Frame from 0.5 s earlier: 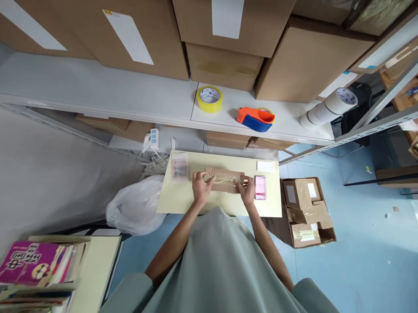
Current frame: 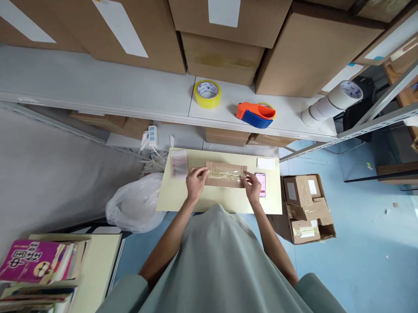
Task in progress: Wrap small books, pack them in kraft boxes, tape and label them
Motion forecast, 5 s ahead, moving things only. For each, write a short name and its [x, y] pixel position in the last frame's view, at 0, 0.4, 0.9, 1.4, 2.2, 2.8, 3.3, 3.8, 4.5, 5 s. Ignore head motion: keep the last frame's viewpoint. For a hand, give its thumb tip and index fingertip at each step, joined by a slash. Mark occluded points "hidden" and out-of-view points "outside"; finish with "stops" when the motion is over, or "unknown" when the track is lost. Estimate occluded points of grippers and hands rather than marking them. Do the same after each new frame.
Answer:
small kraft cardboard box: [225, 175] [226, 173] [227, 171] [228, 174] [222, 185] [219, 181] stops
orange and blue tape dispenser: [256, 114] [256, 114] [256, 114] [256, 114] [256, 114] [256, 114] [256, 114] [256, 114] [249, 117] [212, 165]
left hand: [207, 171]/[208, 169] [209, 168]/[209, 167] [210, 167]/[210, 166] [211, 171]/[211, 170] [206, 182]/[207, 181] [204, 177]/[205, 177] [207, 178]/[204, 177] [211, 157]/[213, 154] [201, 152]/[207, 148] [163, 176]/[163, 162]
right hand: [243, 175]/[243, 173] [244, 172]/[243, 169] [244, 170]/[244, 167] [244, 173]/[244, 170] [238, 186]/[238, 183] [238, 180]/[237, 177] [236, 182]/[235, 178] [249, 146]/[255, 134] [244, 127]/[255, 117] [209, 177]/[214, 169]

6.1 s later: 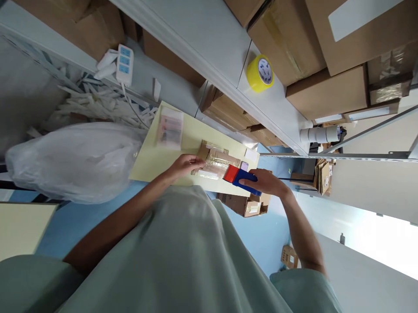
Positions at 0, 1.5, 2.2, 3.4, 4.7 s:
orange and blue tape dispenser: [240, 178] [239, 169] [233, 167] [229, 168] [246, 172]
right hand: [238, 181]/[250, 184] [234, 169]/[250, 175] [226, 168]/[243, 173] [223, 170]/[239, 175] [244, 173]/[253, 175]

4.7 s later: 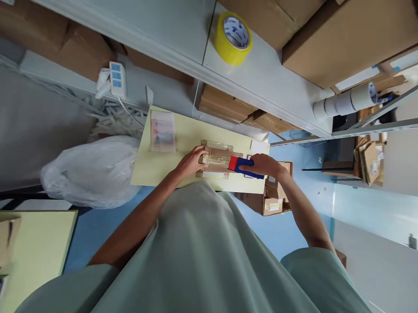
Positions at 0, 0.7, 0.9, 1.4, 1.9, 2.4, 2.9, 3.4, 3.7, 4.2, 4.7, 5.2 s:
small kraft cardboard box: [216, 160] [220, 160] [223, 161] [226, 162] [223, 162] [221, 162] [217, 164] [217, 164] [217, 163] [216, 161] [219, 159] [213, 160]
orange and blue tape dispenser: [244, 166] [236, 162] [236, 162] [261, 168] [246, 166] [242, 169] [276, 119] [270, 83] [274, 84] stops
left hand: [206, 165]/[208, 155] [216, 160]/[198, 147] [222, 155]/[196, 148] [222, 154]/[197, 148] [220, 155]/[199, 151] [213, 157]/[201, 155] [265, 132]/[262, 109] [248, 114]/[246, 91] [204, 155]/[196, 145] [212, 159]/[200, 160] [203, 156]/[200, 158] [190, 171]/[192, 169]
right hand: [238, 168]/[252, 169] [238, 163]/[239, 161] [237, 163]/[238, 161] [260, 169]/[265, 170] [248, 168]/[251, 168] [242, 171]/[244, 172] [277, 130]/[280, 129] [278, 96]/[281, 84] [245, 153]/[253, 144] [226, 160]/[234, 160] [245, 162]/[240, 161] [234, 171]/[231, 174]

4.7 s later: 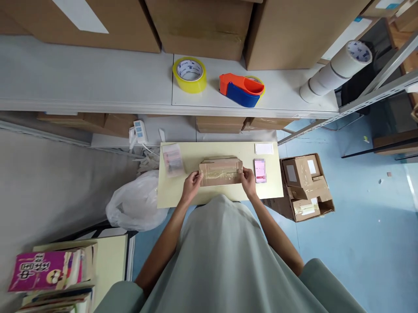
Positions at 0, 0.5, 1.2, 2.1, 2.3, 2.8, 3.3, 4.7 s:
small kraft cardboard box: [221, 171] [219, 173] [220, 158] [218, 170] stops
small books in translucent wrap: [172, 159] [172, 159] [172, 159] [172, 159] [172, 159] [172, 159] [171, 157] [233, 177]
left hand: [203, 173]/[203, 175] [199, 188]/[201, 186] [193, 165]/[196, 165] [192, 174]/[192, 176] [196, 175]/[196, 177] [178, 168]/[174, 169] [178, 163]/[164, 163] [211, 185]/[220, 184]
right hand: [241, 170]/[240, 168] [237, 180]/[238, 183] [245, 161]/[242, 162] [242, 172]/[241, 176] [241, 172]/[240, 176] [246, 171]/[249, 169] [248, 180]/[252, 177] [241, 178]/[234, 177]

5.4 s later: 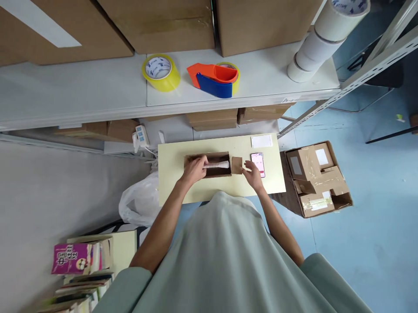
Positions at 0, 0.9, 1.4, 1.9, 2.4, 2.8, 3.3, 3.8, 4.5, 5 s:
small books in translucent wrap: [216, 164] [198, 169] [198, 169] [198, 169] [198, 169] hidden hidden hidden hidden hidden
left hand: [202, 169]/[207, 164] [191, 176]/[181, 169] [200, 180]/[197, 171] [202, 176]/[196, 154] [203, 172]/[197, 151] [202, 181]/[197, 165] [196, 171]/[195, 165] [195, 172]/[194, 170] [195, 170]/[196, 169] [197, 168]/[199, 167]
right hand: [240, 167]/[243, 161] [231, 168]/[235, 161] [222, 165]/[229, 163] [225, 171]/[232, 168] [224, 173]/[224, 171] [220, 185]/[226, 167] [224, 167]/[227, 165] [228, 170]/[231, 164] [229, 167]/[231, 162] [232, 163]/[233, 161]

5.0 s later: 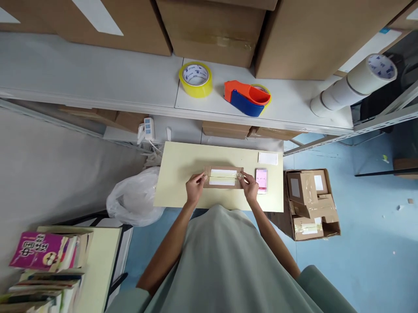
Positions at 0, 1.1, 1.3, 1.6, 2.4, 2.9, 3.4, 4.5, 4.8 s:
orange and blue tape dispenser: [248, 97] [247, 95] [239, 109] [216, 156] [198, 190] [201, 201] [208, 179] [201, 184] [207, 183]
left hand: [206, 175]/[205, 174] [182, 151]/[190, 143] [169, 164]/[179, 156] [156, 178]/[157, 164] [159, 191]/[164, 182] [168, 188]/[180, 190] [186, 176]/[195, 176] [210, 182]/[212, 174] [211, 182]/[213, 174]
right hand: [240, 176]/[240, 173] [241, 108]/[253, 96] [235, 122]/[247, 109] [210, 169]/[219, 155] [193, 203]/[199, 187] [196, 207]/[213, 199] [198, 179]/[216, 185] [193, 186]/[210, 188] [200, 184]/[217, 188]

